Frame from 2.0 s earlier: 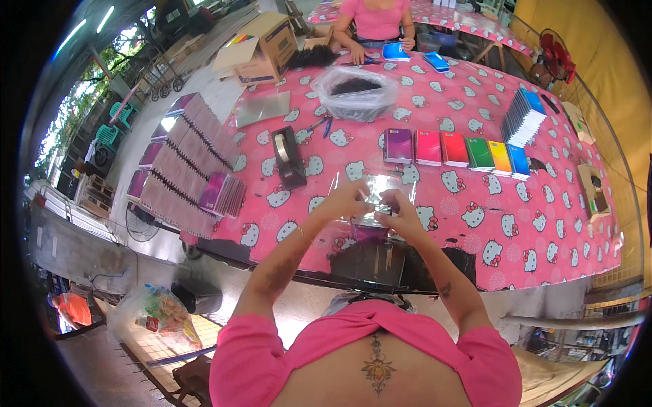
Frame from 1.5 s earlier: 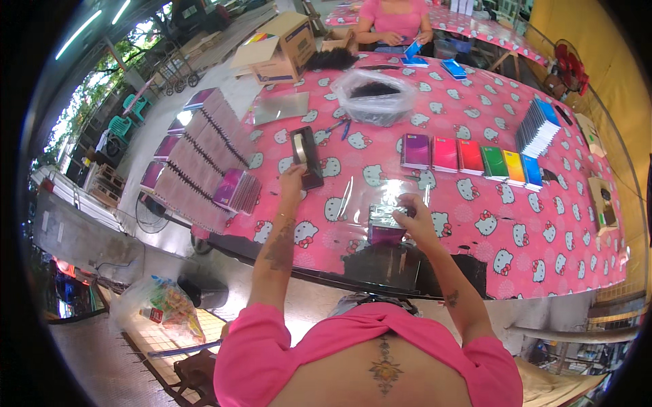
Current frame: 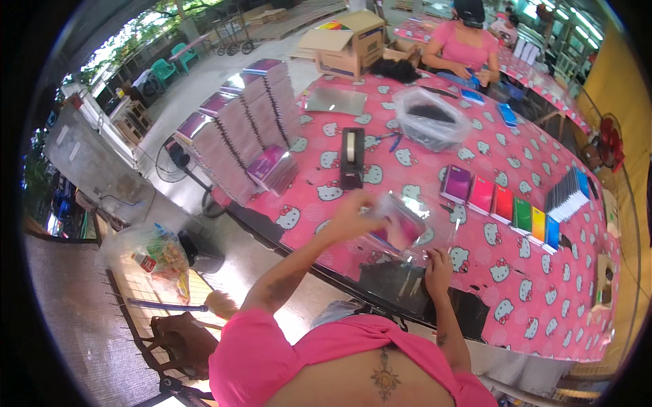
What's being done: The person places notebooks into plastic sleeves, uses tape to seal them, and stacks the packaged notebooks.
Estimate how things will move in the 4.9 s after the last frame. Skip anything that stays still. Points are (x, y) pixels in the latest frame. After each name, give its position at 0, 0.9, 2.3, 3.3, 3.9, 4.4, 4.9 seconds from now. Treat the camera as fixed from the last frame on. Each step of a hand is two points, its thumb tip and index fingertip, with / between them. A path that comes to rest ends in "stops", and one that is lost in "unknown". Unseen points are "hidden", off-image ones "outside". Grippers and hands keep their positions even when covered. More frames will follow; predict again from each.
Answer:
wrapped notebook pack with purple cover: (397, 222) (267, 160) stops
left hand: (384, 220)/(377, 205) (407, 263)/(408, 237) (488, 208)/(488, 196) (504, 228)/(510, 218) (534, 251)/(541, 239) (513, 274)/(526, 269) (435, 186)/(419, 179)
right hand: (431, 260)/(431, 251) (435, 258)/(446, 245) (501, 219)/(502, 206) (532, 255)/(533, 248) (542, 246)/(546, 234) (518, 289)/(519, 281) (508, 290)/(520, 277)

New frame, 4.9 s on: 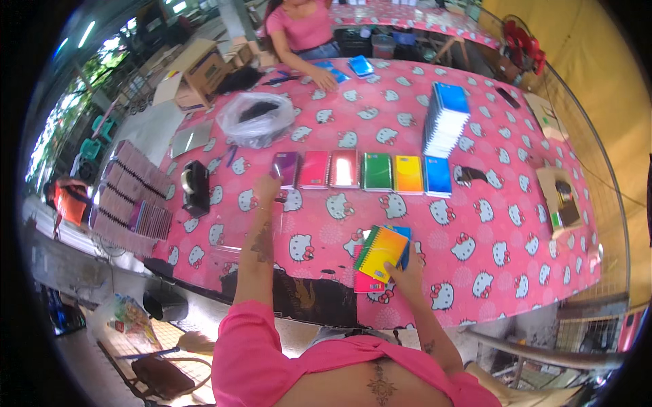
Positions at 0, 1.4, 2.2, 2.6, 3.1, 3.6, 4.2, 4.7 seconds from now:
stack of assorted-color spiral notebooks: (381, 256) (377, 267) (372, 273) (374, 270) (363, 268) (242, 260) (225, 248) (225, 248)
left hand: (283, 177)/(269, 177) (374, 282)/(370, 250) (372, 289)/(360, 257) (376, 284)/(360, 235) (366, 283)/(354, 256) (240, 248)/(239, 252) (228, 241)/(230, 237) (225, 252)/(224, 246)
right hand: (388, 263)/(409, 241) (408, 253)/(390, 233) (366, 287)/(386, 248) (366, 285)/(379, 253) (357, 285)/(366, 251) (260, 260)/(265, 258) (278, 257)/(282, 244) (291, 250)/(301, 238)

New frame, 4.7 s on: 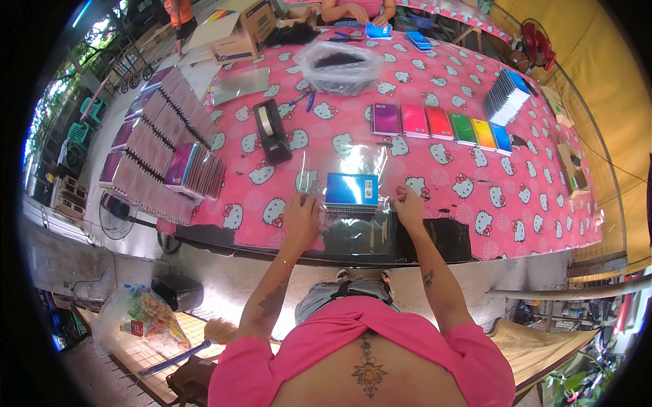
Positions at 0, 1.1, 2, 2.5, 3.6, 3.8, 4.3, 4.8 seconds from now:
clear plastic wrapping sheet: (351, 195) (348, 194) (347, 187) (346, 187) (345, 183) stops
left hand: (317, 205)/(315, 197) (317, 228)/(320, 220) (310, 196)/(312, 195) (308, 199)/(309, 200) (310, 196)/(314, 197) (313, 195)/(317, 195) (307, 187)/(313, 191) (300, 189)/(306, 191)
right hand: (391, 199)/(398, 186) (375, 223)/(377, 219) (384, 197)/(383, 196) (384, 204)/(382, 207) (370, 193)/(374, 196) (373, 191)/(374, 195) (374, 186)/(371, 191) (355, 203)/(363, 184)

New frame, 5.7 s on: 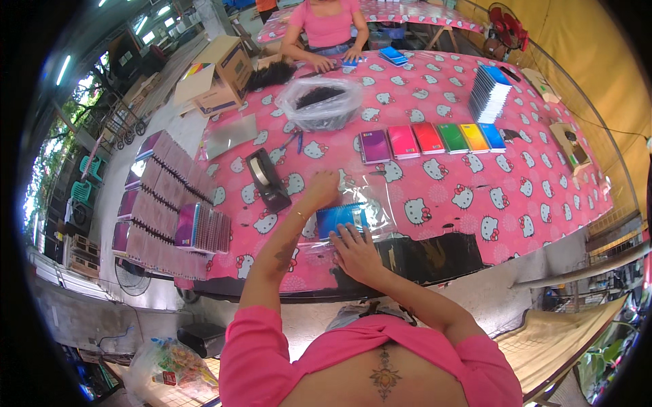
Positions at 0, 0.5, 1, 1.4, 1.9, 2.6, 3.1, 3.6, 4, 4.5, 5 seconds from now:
stack of assorted-color spiral notebooks: (341, 221) (342, 224) (346, 228) (331, 228) (328, 227) (334, 223) (337, 223) stops
clear plastic wrapping sheet: (346, 210) (345, 214) (347, 219) (337, 220) (337, 215) (349, 210) (348, 211) (347, 221) stops
left hand: (337, 186)/(335, 180) (334, 196)/(336, 191) (338, 217)/(339, 209) (326, 215)/(321, 204) (318, 205)/(312, 209) (346, 190)/(341, 188) (343, 189)/(343, 176) (343, 221)/(346, 214) (346, 222)/(348, 218) (309, 215)/(307, 213) (311, 210)/(316, 214)
right hand: (337, 256)/(335, 233) (338, 255)/(334, 232) (348, 230)/(344, 214) (351, 216)/(348, 200) (346, 218)/(343, 210) (339, 233)/(344, 219) (336, 235)/(345, 219) (329, 250)/(336, 223) (352, 238)/(352, 215) (353, 239)/(351, 218) (354, 233)/(351, 216)

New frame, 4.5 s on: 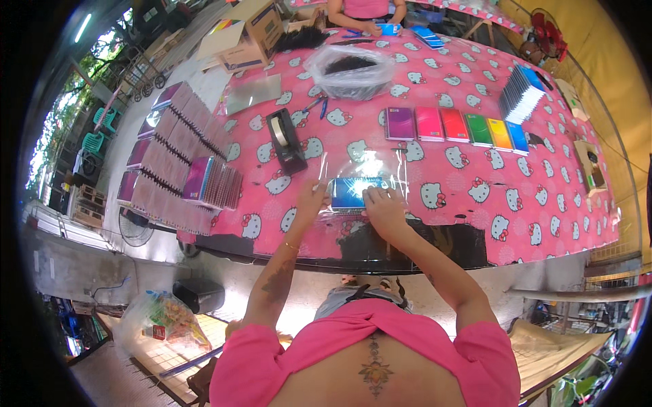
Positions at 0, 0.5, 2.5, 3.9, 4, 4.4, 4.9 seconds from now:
clear plastic wrapping sheet: (359, 193) (362, 192) (358, 194) (361, 181) (362, 180) (359, 181) (354, 185)
left hand: (325, 182)/(323, 180) (328, 177)/(332, 182) (288, 167)/(290, 166) (337, 190)/(336, 176) (313, 173)/(307, 163) (287, 161)/(289, 162) (334, 173)/(336, 169)
right hand: (366, 213)/(367, 191) (367, 208)/(368, 190) (374, 217)/(374, 197) (384, 167)/(375, 152) (377, 176)/(372, 153) (358, 178)/(357, 164) (340, 192)/(340, 175)

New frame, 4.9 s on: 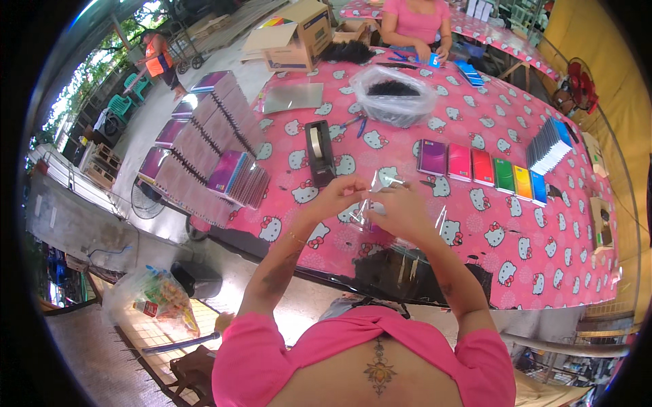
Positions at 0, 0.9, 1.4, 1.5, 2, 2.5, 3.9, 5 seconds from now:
stack of assorted-color spiral notebooks: (381, 216) (388, 215) (385, 214) (387, 216) (392, 220) (386, 219) (382, 215) (394, 208)
clear plastic wrapping sheet: (381, 211) (389, 211) (386, 209) (388, 211) (391, 215) (385, 216) (383, 212) (395, 206)
left hand: (363, 195)/(366, 191) (400, 192)/(396, 154) (375, 199)/(382, 192) (374, 201)/(380, 194) (377, 214)/(382, 192) (383, 202)/(384, 190) (371, 195)/(368, 186) (384, 214)/(371, 193)
right hand: (367, 216)/(370, 199) (389, 226)/(387, 213) (388, 190)/(385, 185) (390, 202)/(387, 184) (387, 223)/(386, 200) (386, 209)/(389, 195) (392, 206)/(397, 188) (404, 227)/(390, 221)

